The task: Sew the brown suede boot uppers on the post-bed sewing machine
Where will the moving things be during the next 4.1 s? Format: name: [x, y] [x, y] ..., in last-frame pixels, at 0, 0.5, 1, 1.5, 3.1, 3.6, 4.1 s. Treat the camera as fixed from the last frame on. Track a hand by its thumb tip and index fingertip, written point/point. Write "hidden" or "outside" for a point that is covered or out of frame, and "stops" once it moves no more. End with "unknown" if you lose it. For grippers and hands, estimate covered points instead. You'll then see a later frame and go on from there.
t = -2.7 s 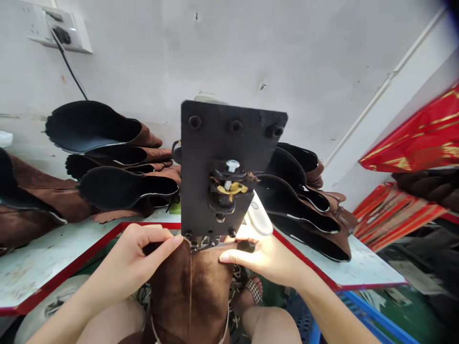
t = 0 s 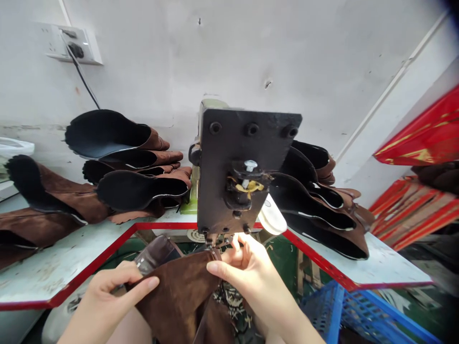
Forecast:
brown suede boot upper with strap: [183, 296] outside outside outside outside outside outside
left hand: [154, 276]/[137, 303] outside/[233, 325] [255, 332]/outside outside unknown
right hand: [211, 262]/[233, 254] [283, 332]/[267, 310] [319, 331]/[298, 313] [322, 335]/[297, 301] [262, 294]/[261, 308] [344, 318]/[301, 301] outside/[302, 310]

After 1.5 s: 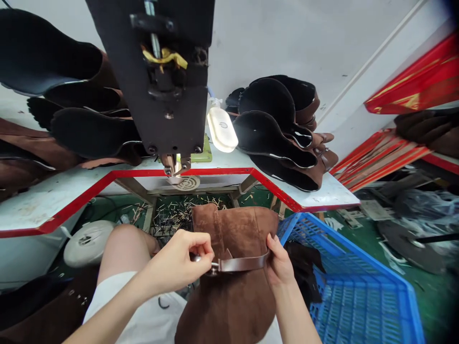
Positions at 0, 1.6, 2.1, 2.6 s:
brown suede boot upper with strap: [231, 275] [200, 253] [204, 253] [185, 254]
right hand: [263, 232]/[254, 218] [224, 213]/[222, 221] [276, 215]/[250, 211] [247, 233]/[250, 217]

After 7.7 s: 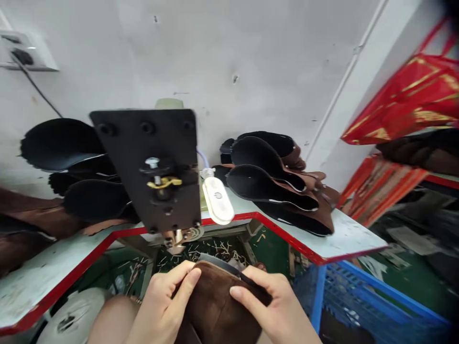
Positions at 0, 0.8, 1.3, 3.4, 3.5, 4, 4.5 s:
brown suede boot upper with strap: [215, 306] [194, 279] [167, 280] [186, 277] [177, 282] [151, 289] [166, 288]
left hand: [202, 273]/[203, 294] [172, 264]/[173, 288] [136, 261]/[136, 288] [168, 247]/[166, 280] [164, 242]/[163, 276] [147, 237]/[137, 271] [172, 249]/[154, 274]
right hand: [229, 283]/[228, 283] [207, 254]/[214, 265] [171, 249]/[171, 232] [188, 237]/[196, 230] [193, 241]/[198, 231] [176, 248]/[179, 247] unknown

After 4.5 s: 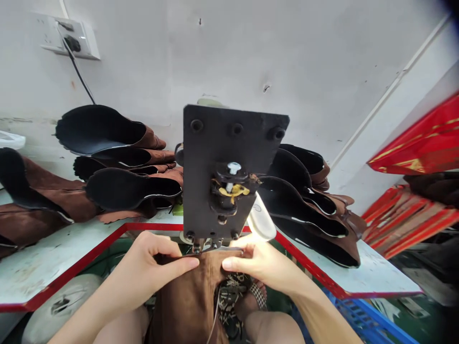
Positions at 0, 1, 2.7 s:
brown suede boot upper with strap: [188, 298] [194, 341] outside
left hand: [197, 256]/[174, 279] outside unknown

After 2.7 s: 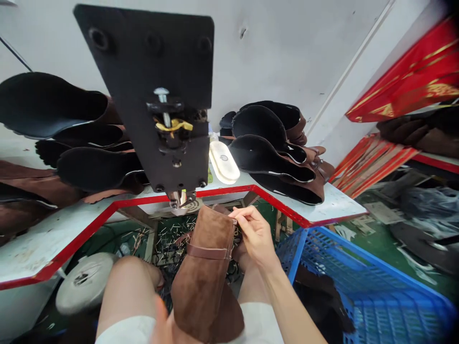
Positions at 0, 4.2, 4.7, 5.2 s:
brown suede boot upper with strap: [319, 296] [338, 271] [431, 307] [285, 227]
right hand: [237, 212]/[233, 218] [325, 274]/[321, 273] [447, 340]/[391, 325] [293, 228]/[279, 210]

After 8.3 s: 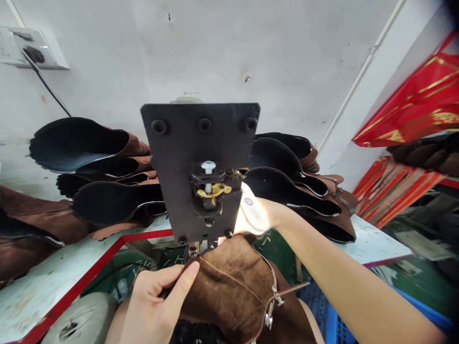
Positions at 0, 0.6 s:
brown suede boot upper with strap: [229, 291] [196, 301]
left hand: [194, 267]/[192, 298] [187, 250]/[167, 286]
right hand: [217, 247]/[220, 237] [222, 257]/[225, 247]

